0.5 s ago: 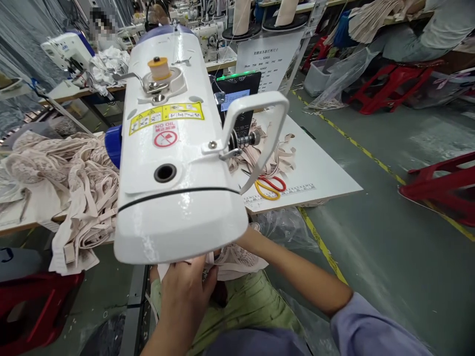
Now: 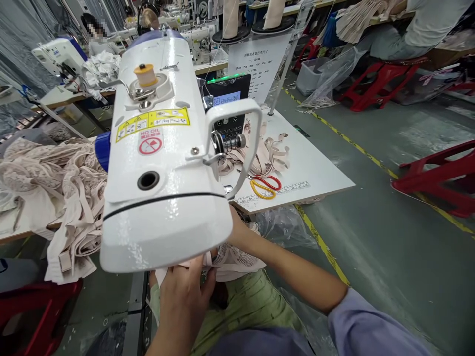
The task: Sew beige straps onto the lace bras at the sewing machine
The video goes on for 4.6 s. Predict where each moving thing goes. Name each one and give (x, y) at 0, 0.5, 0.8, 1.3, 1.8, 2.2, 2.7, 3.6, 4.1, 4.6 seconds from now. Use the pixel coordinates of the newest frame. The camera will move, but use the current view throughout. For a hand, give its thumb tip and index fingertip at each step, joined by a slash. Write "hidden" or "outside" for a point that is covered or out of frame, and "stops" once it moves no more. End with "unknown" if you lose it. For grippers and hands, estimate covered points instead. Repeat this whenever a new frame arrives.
beige lace bra: (229, 260) (230, 260) (231, 258) (227, 264) (248, 266) (234, 255) (238, 254) (231, 268) (229, 268) (223, 274)
scissors with red and yellow handles: (261, 184) (261, 184) (261, 184) (261, 184) (261, 184) (261, 184) (261, 184) (268, 272) (243, 294) (256, 306)
left hand: (205, 266)/(202, 238) (205, 268)/(202, 239) (208, 267)/(205, 238) (217, 275)/(187, 251) (230, 333)/(236, 305) (219, 278)/(223, 296) (214, 277)/(217, 296) (208, 274)/(209, 283) (209, 279)/(213, 291) (200, 280)/(205, 292)

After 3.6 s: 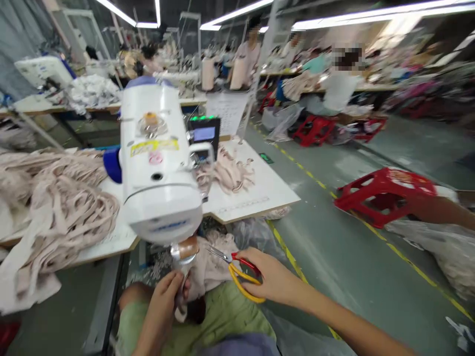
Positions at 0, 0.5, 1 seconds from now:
scissors with red and yellow handles: (239, 269) (218, 292) (229, 301)
left hand: (188, 270)/(188, 282) (188, 277)/(191, 290) (181, 277)/(185, 290)
right hand: (246, 279)/(238, 258) (223, 304)/(214, 286) (234, 318)/(222, 292)

